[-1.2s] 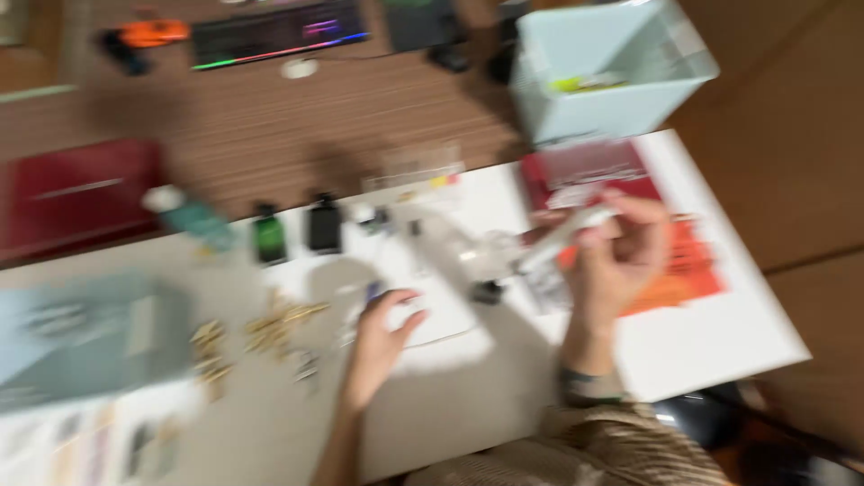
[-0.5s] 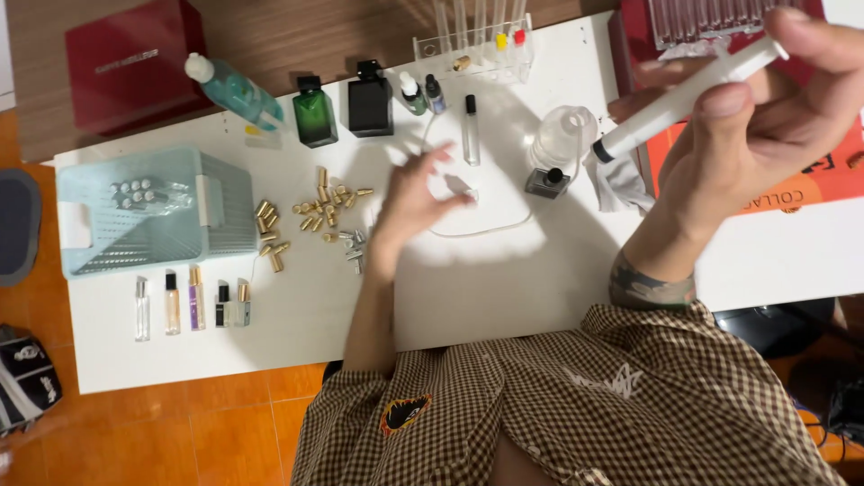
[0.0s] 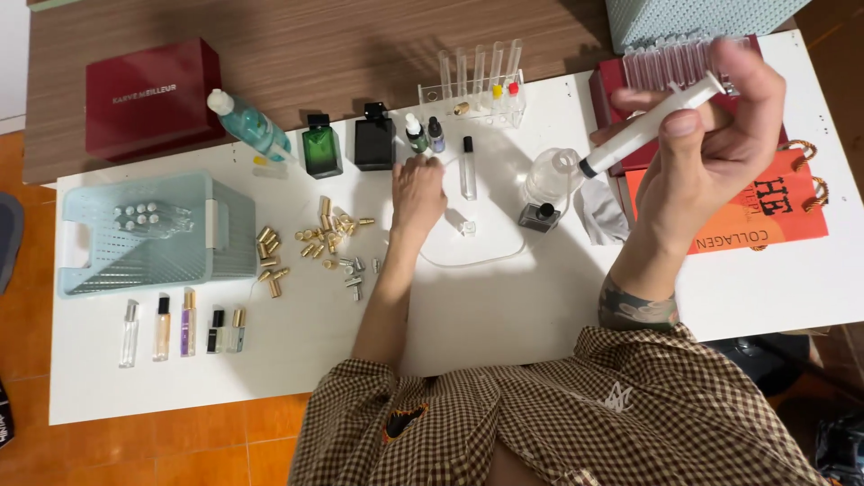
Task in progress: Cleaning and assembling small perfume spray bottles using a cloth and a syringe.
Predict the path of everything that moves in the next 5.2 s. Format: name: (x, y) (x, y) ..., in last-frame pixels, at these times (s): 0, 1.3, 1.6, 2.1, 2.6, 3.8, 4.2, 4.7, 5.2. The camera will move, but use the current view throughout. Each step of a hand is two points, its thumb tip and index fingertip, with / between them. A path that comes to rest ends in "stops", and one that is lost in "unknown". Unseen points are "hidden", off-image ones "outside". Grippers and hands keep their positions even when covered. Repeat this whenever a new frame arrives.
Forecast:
white plastic syringe: (651, 126) (514, 161) (510, 157) (501, 156) (483, 161) (487, 180) (488, 184) (495, 179) (486, 184)
small syringe needle tip: hidden hidden hidden hidden (419, 156) (429, 175) (432, 180) (428, 172) (433, 178)
left hand: (433, 185)/(432, 168) (416, 172)/(413, 158) (417, 173)/(418, 158) (418, 174)/(414, 163) (410, 164)/(409, 151) (419, 170)/(423, 162) (413, 169)/(424, 167) (428, 174)/(422, 148) (412, 171)/(422, 165)
right hand: (682, 113)/(715, 66) (504, 179)/(536, 154) (499, 174)/(499, 136) (489, 176)/(488, 139) (472, 176)/(466, 144) (476, 192)/(465, 161) (476, 198)/(466, 166) (484, 193)/(477, 161) (474, 200)/(467, 165)

